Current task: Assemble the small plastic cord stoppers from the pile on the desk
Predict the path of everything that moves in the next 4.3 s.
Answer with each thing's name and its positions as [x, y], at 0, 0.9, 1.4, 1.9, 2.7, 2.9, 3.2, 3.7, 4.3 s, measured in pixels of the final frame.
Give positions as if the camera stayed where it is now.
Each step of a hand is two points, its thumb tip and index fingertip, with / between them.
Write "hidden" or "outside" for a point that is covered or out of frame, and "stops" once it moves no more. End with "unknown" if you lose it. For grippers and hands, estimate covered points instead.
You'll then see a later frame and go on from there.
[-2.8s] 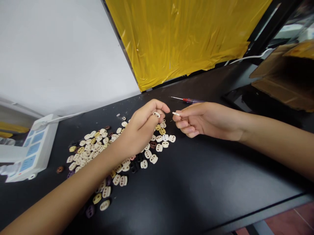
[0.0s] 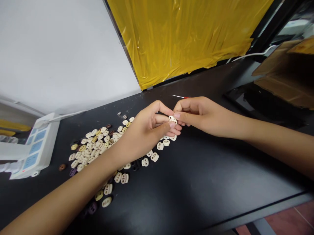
cream cord stopper shell: [173, 121] [164, 112] hidden hidden hidden hidden hidden hidden hidden
small black stopper plunger: hidden hidden hidden hidden [138, 129] [138, 123] [153, 120] [169, 125] [170, 126]
left hand: [180, 123]/[174, 118] [169, 112]/[171, 115] [154, 114]/[157, 120] [141, 115]/[148, 118] [133, 122]/[144, 121] [133, 125]/[139, 125] [152, 124]/[157, 123] [168, 128]/[169, 134] [168, 127]/[168, 135]
right hand: [167, 121]/[180, 125] [180, 89]/[184, 95] [193, 65]/[196, 75] [183, 113]/[186, 112] [193, 121]/[195, 122] [189, 123]/[193, 123] [174, 130]/[177, 129] [168, 137]/[174, 127] [166, 141]/[176, 129]

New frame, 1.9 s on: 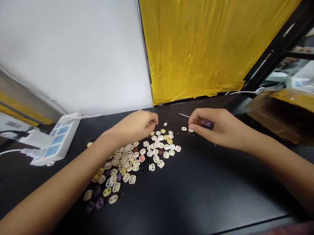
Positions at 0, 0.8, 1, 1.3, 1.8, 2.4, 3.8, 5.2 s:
small black stopper plunger: hidden [148, 137] [150, 132] [165, 131] [178, 136] [179, 137] [182, 131] [182, 130]
left hand: [155, 126]/[159, 129] [146, 130]/[154, 131] [145, 133]/[150, 134] [164, 134]/[167, 134] [177, 139]/[177, 144] [177, 138]/[177, 145] [181, 133]/[183, 139] [180, 132]/[181, 137]
right hand: [190, 129]/[192, 128] [196, 137]/[198, 139] [193, 139]/[196, 139] [182, 142]/[183, 141] [178, 145]/[182, 138] [177, 147]/[184, 140] [178, 136]/[188, 134] [180, 134]/[187, 136]

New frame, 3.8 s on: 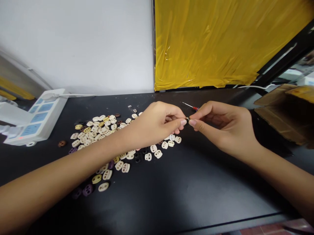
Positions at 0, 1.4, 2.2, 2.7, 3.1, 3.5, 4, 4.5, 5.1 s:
small black stopper plunger: [186, 120] [186, 119] [185, 129] [194, 130] [195, 131] hidden hidden hidden hidden
left hand: [185, 123]/[186, 129] [184, 122]/[184, 128] [182, 130]/[182, 137] [195, 131]/[193, 139] [191, 130]/[190, 138] [147, 123]/[144, 129] [90, 118]/[97, 115] [74, 125]/[85, 124] [79, 117]/[81, 116]
right hand: [182, 126]/[194, 125] [184, 124]/[192, 127] [181, 134]/[191, 136] [192, 135]/[197, 133] [187, 130]/[191, 132] [183, 125]/[186, 131] [180, 123]/[173, 124] [171, 122]/[164, 123] [169, 124]/[165, 126]

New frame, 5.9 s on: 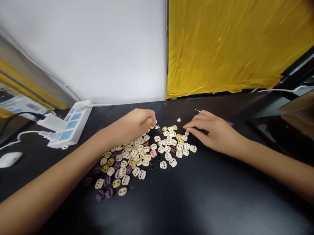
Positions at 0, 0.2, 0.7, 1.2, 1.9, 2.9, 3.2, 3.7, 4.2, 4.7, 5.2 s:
small black stopper plunger: hidden hidden [184, 137] [184, 139] [185, 137] [184, 149] [182, 150] [183, 146] [185, 140] [186, 139] [187, 138]
black cord stopper shell: hidden hidden hidden hidden hidden hidden hidden [168, 138] [168, 130] [175, 137] [170, 134]
left hand: [148, 118]/[152, 126] [152, 124]/[155, 131] [157, 129]/[157, 133] [157, 130]/[159, 133] [161, 132]/[159, 136] [178, 149]/[173, 156] [177, 150]/[173, 157] [175, 140]/[177, 146] [173, 135]/[176, 128] [178, 139]/[179, 142] [169, 129]/[166, 143]
right hand: [188, 128]/[184, 130] [189, 129]/[181, 129] [188, 136]/[177, 138] [186, 139]/[182, 139] [185, 137]/[182, 138] [184, 151]/[188, 146] [184, 151]/[188, 150] [182, 147]/[183, 146] [183, 143]/[183, 140] stops

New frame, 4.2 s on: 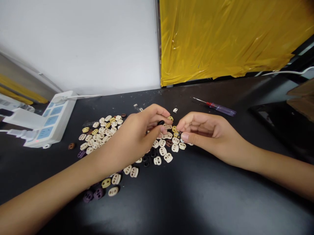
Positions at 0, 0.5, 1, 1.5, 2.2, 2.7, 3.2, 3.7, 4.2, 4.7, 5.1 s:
small black stopper plunger: [180, 134] [181, 132] [182, 132] [184, 130] [184, 131] [183, 132] [182, 132] [183, 132] [182, 133] [181, 136] [182, 143]
black cord stopper shell: [161, 123] [169, 130] [163, 128] [171, 134] [169, 130] [171, 132] [174, 131] [176, 130] [176, 132] [177, 135] [179, 142]
left hand: [167, 128]/[170, 120] [172, 133]/[174, 136] [162, 122]/[158, 139] [176, 138]/[170, 143] [175, 131]/[178, 124] [176, 135]/[177, 130] [179, 134]/[185, 131] [178, 133]/[181, 128] [179, 135]/[180, 130] [182, 139]/[178, 138] [184, 148]/[180, 148]
right hand: [178, 138]/[178, 134] [178, 135]/[179, 134] [180, 136]/[180, 133] [182, 133]/[184, 131] [180, 133]/[182, 133] [180, 137]/[180, 133] [181, 136]/[182, 133] [181, 136]/[182, 133] [181, 136]/[181, 134] [175, 142]/[195, 135] [177, 151]/[204, 135]

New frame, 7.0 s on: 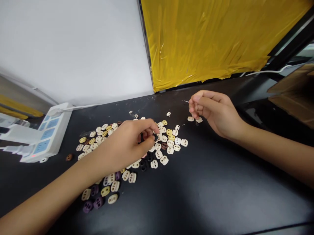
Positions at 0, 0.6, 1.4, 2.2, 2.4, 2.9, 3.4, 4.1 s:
left hand: [155, 138]/[159, 138] [126, 116]/[130, 113] [124, 121]/[127, 120] [121, 114]/[120, 118] [119, 114]/[120, 117] [105, 128]/[103, 132] [116, 116]/[115, 124] [114, 120]/[118, 119]
right hand: [190, 98]/[192, 106] [186, 123]/[185, 127] [184, 124]/[186, 128] [184, 125]/[189, 130] [184, 126]/[188, 130] [182, 127]/[186, 131] stops

